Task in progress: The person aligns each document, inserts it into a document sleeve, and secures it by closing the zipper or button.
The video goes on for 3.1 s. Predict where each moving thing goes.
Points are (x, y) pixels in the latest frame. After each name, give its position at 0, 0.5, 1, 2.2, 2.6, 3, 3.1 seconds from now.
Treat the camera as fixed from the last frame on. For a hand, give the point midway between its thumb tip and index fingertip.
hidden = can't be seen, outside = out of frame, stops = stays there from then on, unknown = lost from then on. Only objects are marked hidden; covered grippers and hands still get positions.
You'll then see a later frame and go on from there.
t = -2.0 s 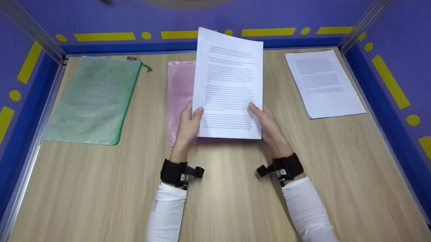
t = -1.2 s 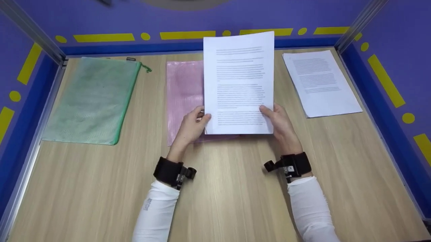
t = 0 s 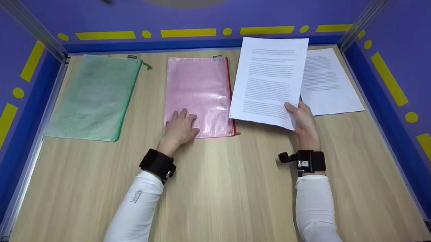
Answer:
printed white paper document: (269, 82) (276, 80) (282, 82) (279, 85) stops
left hand: (200, 126) (206, 122) (230, 118) (229, 119) (228, 119) stops
right hand: (286, 101) (292, 101) (297, 103) (294, 105) stops

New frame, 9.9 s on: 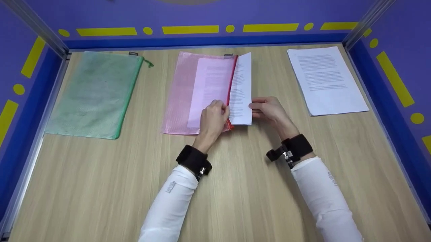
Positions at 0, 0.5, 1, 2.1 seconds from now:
printed white paper document: (222, 91) (211, 91) (204, 91) (201, 91)
right hand: (252, 106) (241, 108) (236, 108) (250, 100)

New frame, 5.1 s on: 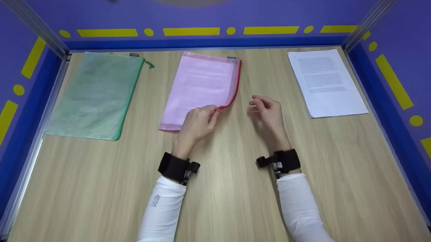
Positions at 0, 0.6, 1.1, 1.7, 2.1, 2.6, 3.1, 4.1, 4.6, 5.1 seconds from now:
printed white paper document: (201, 91) (199, 88) (198, 87) (199, 88) (199, 88) (200, 89) (202, 90) (212, 88) (219, 88) (217, 89)
pink document sleeve with red zipper: (202, 91) (201, 88) (200, 87) (200, 88) (201, 88) (201, 89) (203, 90) (213, 89) (219, 89) (217, 90)
left hand: (220, 117) (215, 112) (211, 112) (214, 114) (215, 116) (216, 116) (217, 116) (210, 111) (198, 107) (186, 103)
right hand: (255, 101) (242, 106) (224, 116) (219, 119) (220, 119) (223, 116) (228, 114) (243, 107) (254, 103) (260, 102)

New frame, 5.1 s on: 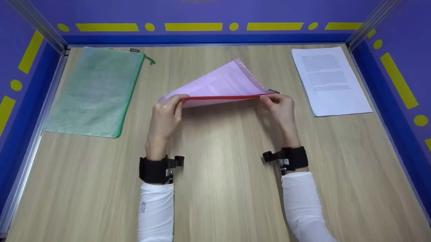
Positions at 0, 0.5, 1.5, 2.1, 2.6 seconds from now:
left hand: (189, 101) (179, 100) (177, 100) (187, 98) (219, 110)
right hand: (263, 100) (273, 98) (282, 98) (265, 98) (253, 99)

